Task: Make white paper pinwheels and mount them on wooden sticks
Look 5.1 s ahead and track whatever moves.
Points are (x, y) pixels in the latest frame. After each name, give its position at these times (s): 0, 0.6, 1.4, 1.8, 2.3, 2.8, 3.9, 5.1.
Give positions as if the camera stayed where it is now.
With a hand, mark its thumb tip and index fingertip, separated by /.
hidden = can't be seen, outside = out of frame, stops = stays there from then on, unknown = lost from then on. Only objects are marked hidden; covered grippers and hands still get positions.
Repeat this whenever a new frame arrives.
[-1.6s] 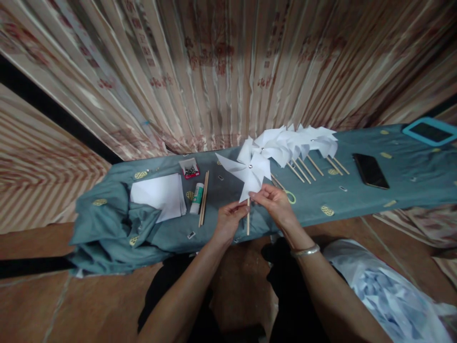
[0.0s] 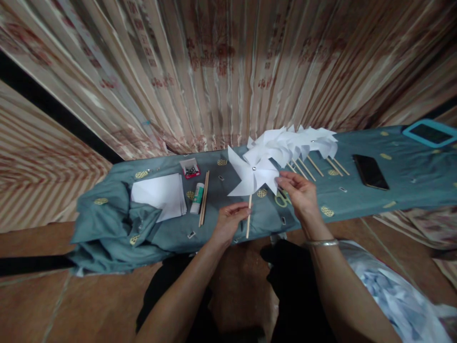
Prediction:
white paper pinwheel on a wooden stick: (253, 171) (251, 171) (250, 171) (250, 171) (237, 164) (227, 160) (252, 152) (250, 156)
left hand: (255, 210)/(250, 205) (254, 208)/(249, 204) (253, 208)/(248, 203) (253, 208)/(249, 204) (245, 201)/(241, 196) (238, 195)/(234, 191) (221, 206)/(220, 202) (176, 219)/(179, 207)
right hand: (276, 179)/(279, 174) (270, 183)/(273, 179) (261, 190)/(265, 185) (255, 192)/(258, 190) (248, 201)/(247, 201) (229, 211)/(232, 213) (259, 183)/(264, 186) (228, 206)/(227, 203)

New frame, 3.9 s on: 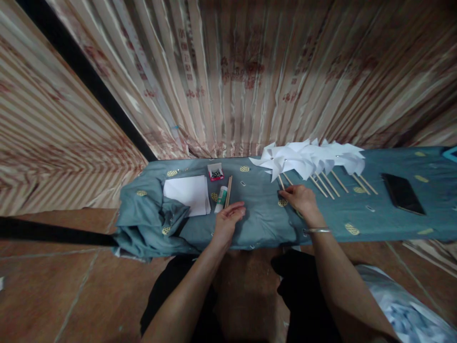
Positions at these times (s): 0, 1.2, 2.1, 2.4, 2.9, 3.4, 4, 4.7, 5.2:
left hand: (248, 209)/(244, 204) (200, 216)/(203, 205) (192, 204)/(195, 204) (193, 205)/(194, 205) (192, 205)/(190, 207) (193, 207)/(191, 209) (193, 212)/(193, 211) (190, 214)/(191, 209) (190, 212)/(189, 208)
right hand: (280, 191)/(284, 195) (250, 210)/(249, 207) (245, 210)/(243, 208) (245, 210)/(243, 207) (241, 215)/(236, 214) (231, 297)/(220, 294) (201, 204)/(202, 207) (200, 200)/(200, 202) (194, 197)/(197, 197)

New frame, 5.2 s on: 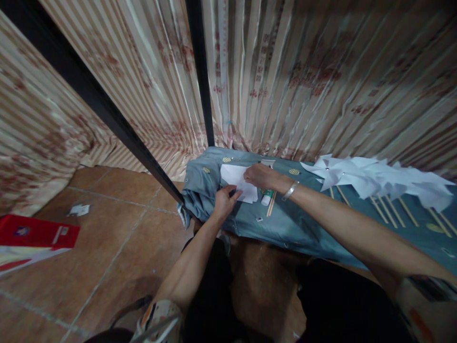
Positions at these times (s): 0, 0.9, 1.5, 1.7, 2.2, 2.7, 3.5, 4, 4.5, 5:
square sheet of white paper: (239, 182) (250, 176) (305, 211) (313, 217) (318, 217) (317, 213) (309, 210) stops
left hand: (240, 192)/(240, 189) (235, 190)/(237, 185) (252, 197)/(256, 183) (282, 225)/(294, 215) (297, 226)/(300, 226) (304, 226)/(307, 207) (302, 247)/(308, 226) stops
right hand: (247, 181)/(247, 182) (261, 171)/(259, 175) (332, 229)/(327, 222) (337, 239)/(331, 234) (331, 244)/(329, 227) (335, 225)/(328, 222) (325, 215)/(319, 208) (322, 215)/(317, 211) (323, 217)/(318, 209) (309, 220)/(316, 212)

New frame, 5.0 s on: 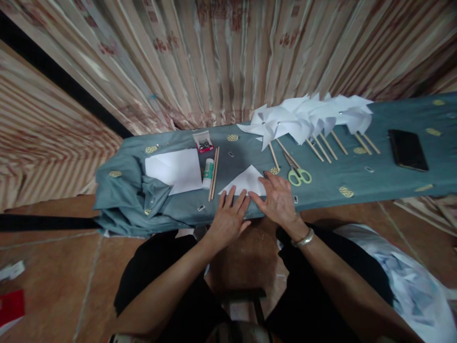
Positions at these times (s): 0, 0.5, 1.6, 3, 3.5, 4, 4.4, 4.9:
square sheet of white paper: (248, 183) (252, 184) (254, 186) (250, 190) (254, 193) (251, 185) (251, 183) (252, 180)
left hand: (249, 222)/(250, 197) (239, 224)/(243, 203) (245, 223)/(249, 201) (244, 207)/(249, 206) (240, 206)/(245, 204) (240, 198)/(240, 203) (236, 189)/(235, 197) (245, 197)/(251, 186)
right hand: (251, 192)/(258, 179) (284, 194)/(283, 183) (269, 193)/(273, 184) (272, 199)/(260, 190) (278, 208)/(270, 201) (270, 188)/(267, 190) (269, 182)/(267, 184) (266, 178)/(265, 179)

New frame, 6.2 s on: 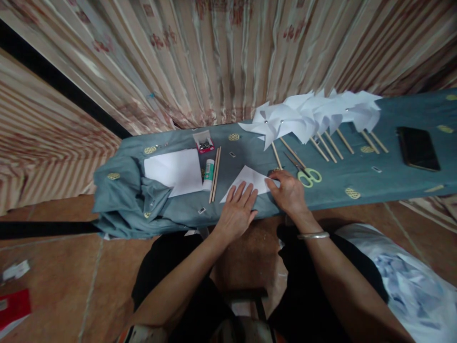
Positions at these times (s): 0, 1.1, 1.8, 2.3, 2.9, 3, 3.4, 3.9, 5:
square sheet of white paper: (248, 181) (252, 182) (249, 185) (248, 185) (251, 183) (255, 175) (264, 166) (262, 181) (238, 159)
green-handled scissors: (304, 171) (304, 171) (304, 171) (304, 171) (304, 171) (304, 171) hidden hidden (303, 197)
left hand: (256, 212)/(257, 192) (256, 214)/(256, 193) (222, 224)/(225, 204) (225, 223)/(225, 206) (224, 222)/(225, 205) (225, 222)/(226, 206) (216, 189)/(215, 178) (256, 200)/(247, 198) (223, 172)/(218, 165)
right hand: (268, 178)/(266, 179) (288, 187)/(294, 169) (273, 200)/(262, 193) (274, 198)/(263, 192) (277, 184)/(274, 182) (282, 181)/(280, 179) (295, 186)/(293, 181) (308, 184)/(302, 175) (311, 206)/(298, 194)

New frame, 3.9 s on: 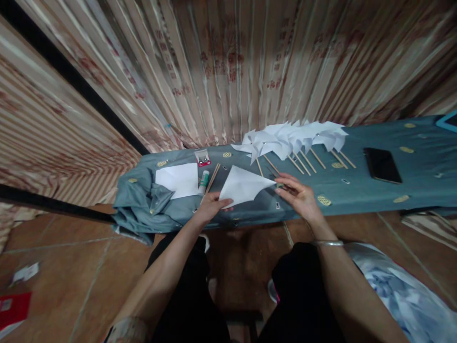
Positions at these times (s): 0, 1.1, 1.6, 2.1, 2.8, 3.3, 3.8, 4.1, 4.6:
square sheet of white paper: (243, 186) (224, 168) (231, 169) (236, 172) stops
green-handled scissors: hidden (276, 199) (264, 210) stops
left hand: (236, 199)/(232, 200) (212, 178)/(210, 173) (218, 179)/(215, 176) (222, 182)/(220, 180) stops
right hand: (278, 189)/(276, 183) (276, 203)/(271, 197) (261, 216)/(252, 209) (261, 218)/(253, 214) (260, 219)/(253, 213) stops

